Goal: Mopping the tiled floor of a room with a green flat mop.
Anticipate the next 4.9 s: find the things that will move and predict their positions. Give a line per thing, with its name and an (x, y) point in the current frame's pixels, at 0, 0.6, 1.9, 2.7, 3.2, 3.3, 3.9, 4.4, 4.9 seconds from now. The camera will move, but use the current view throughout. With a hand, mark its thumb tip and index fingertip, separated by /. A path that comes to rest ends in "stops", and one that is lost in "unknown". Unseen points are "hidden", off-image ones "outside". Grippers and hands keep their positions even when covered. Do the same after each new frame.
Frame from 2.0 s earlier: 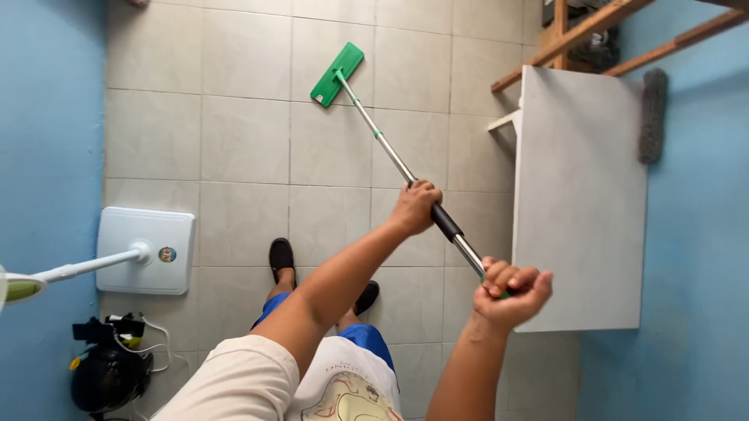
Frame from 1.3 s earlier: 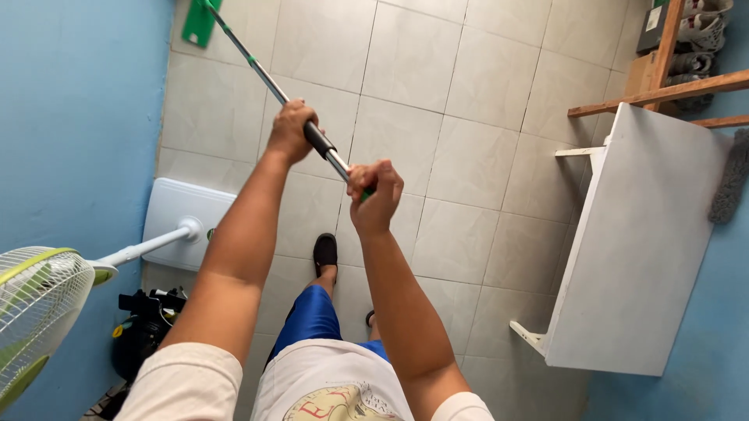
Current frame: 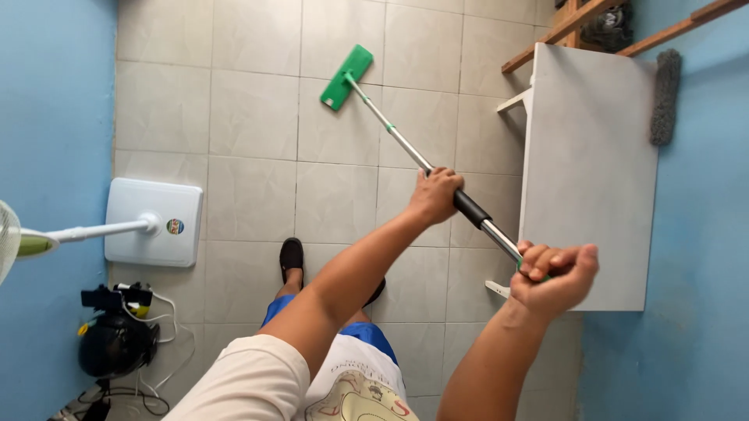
green flat mop with metal handle: (391, 129) (148, 85) (436, 208) (158, 202) (402, 268) (456, 287) (457, 321) (178, 274) (138, 259)
left hand: (457, 200)/(459, 192) (242, 143)/(234, 140) (473, 269)/(470, 261) (226, 232)/(224, 226) (420, 286)/(415, 279) (455, 306)/(457, 297) (461, 336)/(463, 329) (244, 279)/(243, 274) (183, 269)/(184, 262)
right hand: (597, 251)/(563, 270) (261, 146)/(256, 174) outside (266, 290)/(261, 313) outside outside outside (275, 393)/(270, 405) (203, 355)/(202, 370)

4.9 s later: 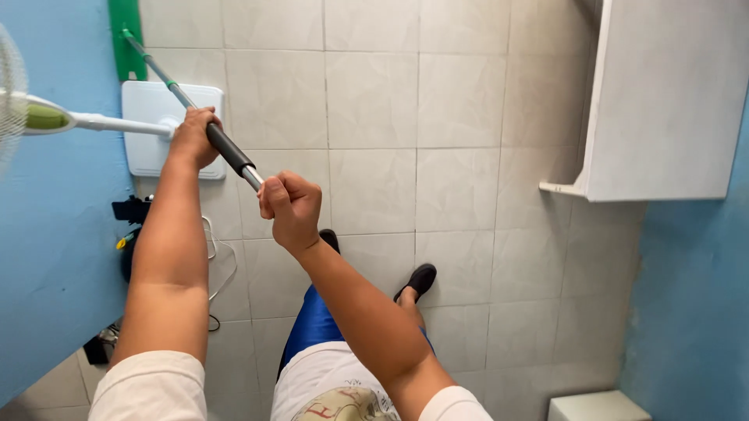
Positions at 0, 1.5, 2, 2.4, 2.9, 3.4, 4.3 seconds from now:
green flat mop with metal handle: (172, 87) (590, 245) (373, 266) (421, 309) (692, 390) (666, 406) (386, 415)
left hand: (221, 137)/(220, 129) (554, 262)/(557, 256) (379, 268)/(381, 263) (413, 298)/(415, 291) (618, 360)/(624, 357) (613, 379)/(618, 375) (381, 376)/(381, 373)
right hand: (272, 177)/(272, 202) outside outside outside outside outside outside

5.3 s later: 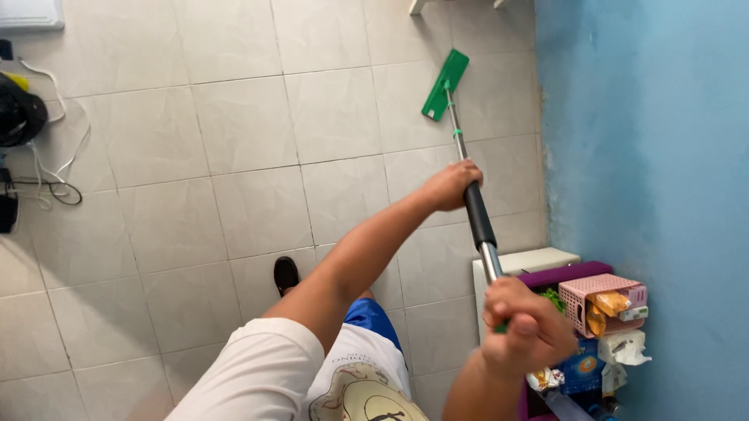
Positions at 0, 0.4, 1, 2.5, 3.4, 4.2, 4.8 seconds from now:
green flat mop with metal handle: (458, 133) (287, 150) (38, 158) (584, 235) (155, 295) (426, 369) (586, 364)
left hand: (472, 194)/(477, 185) (364, 201)/(365, 195) (140, 194)/(139, 187) (561, 265)/(556, 252) (220, 297)/(215, 285) (428, 345)/(424, 339) (572, 377)/(575, 368)
right hand: (530, 328)/(502, 306) (393, 388)/(387, 358) (123, 254)/(125, 269) (608, 395)/(597, 391) (258, 389)/(259, 404) outside outside

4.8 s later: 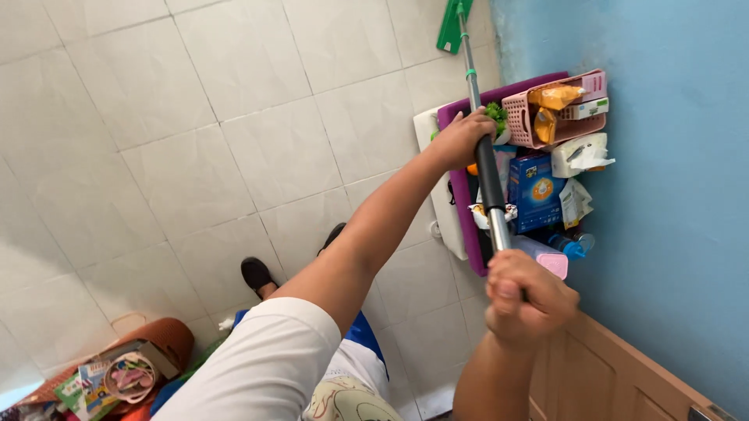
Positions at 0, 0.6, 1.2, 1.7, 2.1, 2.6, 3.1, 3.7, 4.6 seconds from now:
green flat mop with metal handle: (470, 74) (145, 145) outside outside (321, 260) (432, 276) (138, 351) outside outside
left hand: (488, 155)/(491, 141) (274, 186)/(269, 184) outside (106, 246)/(82, 246) (362, 238)/(350, 233) (450, 262)/(445, 257) (276, 298)/(266, 296) (62, 320)/(55, 321) (462, 391)/(451, 388)
right hand: (498, 279)/(493, 281) (405, 314)/(374, 320) outside outside outside outside outside outside outside

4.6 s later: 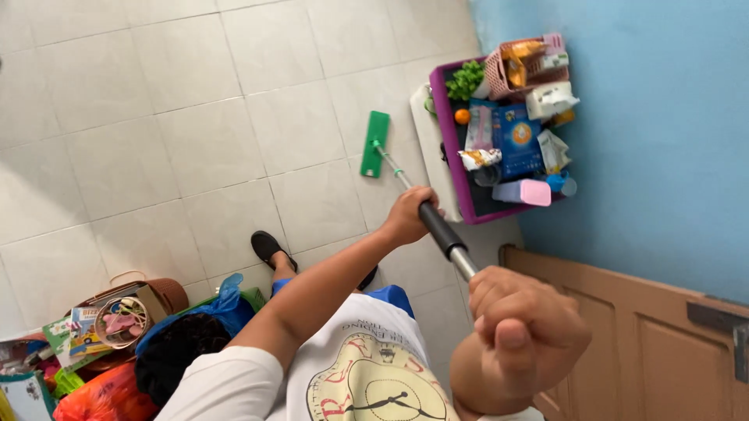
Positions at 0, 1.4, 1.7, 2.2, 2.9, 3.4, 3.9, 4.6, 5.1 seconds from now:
green flat mop with metal handle: (399, 173) (87, 126) (111, 58) (157, 29) (203, 145) (129, 300) (248, 303) (403, 360) (428, 418)
left hand: (440, 210)/(431, 205) (223, 172)/(213, 170) (229, 143)/(227, 133) (239, 127)/(230, 120) (198, 202)/(203, 197) (82, 314)/(100, 305) (212, 297)/(222, 295) (322, 327)/(331, 335) (358, 385)/(371, 390)
right hand: (519, 327)/(492, 328) (78, 218)/(144, 249) (16, 125)/(102, 159) (80, 70)/(119, 126) outside outside outside/(4, 328) (260, 355)/(261, 337) (336, 411)/(324, 393)

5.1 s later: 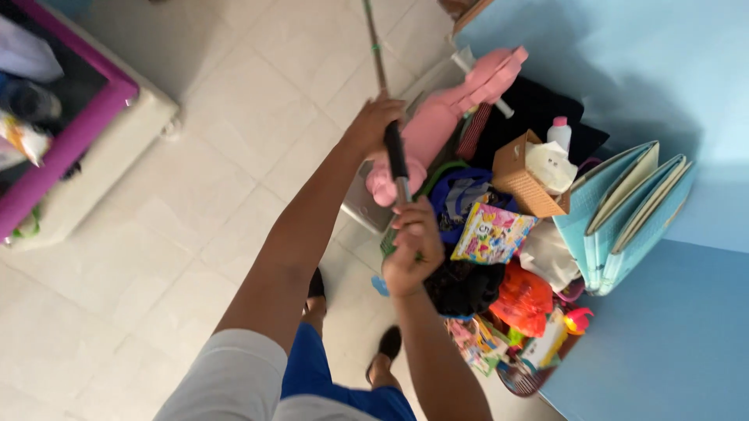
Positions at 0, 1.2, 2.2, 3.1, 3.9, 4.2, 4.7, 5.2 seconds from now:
green flat mop with metal handle: (377, 53) outside outside outside outside outside outside outside
left hand: (399, 145)/(395, 128) outside outside outside outside outside outside outside
right hand: (408, 228)/(399, 245) outside outside outside outside outside outside outside

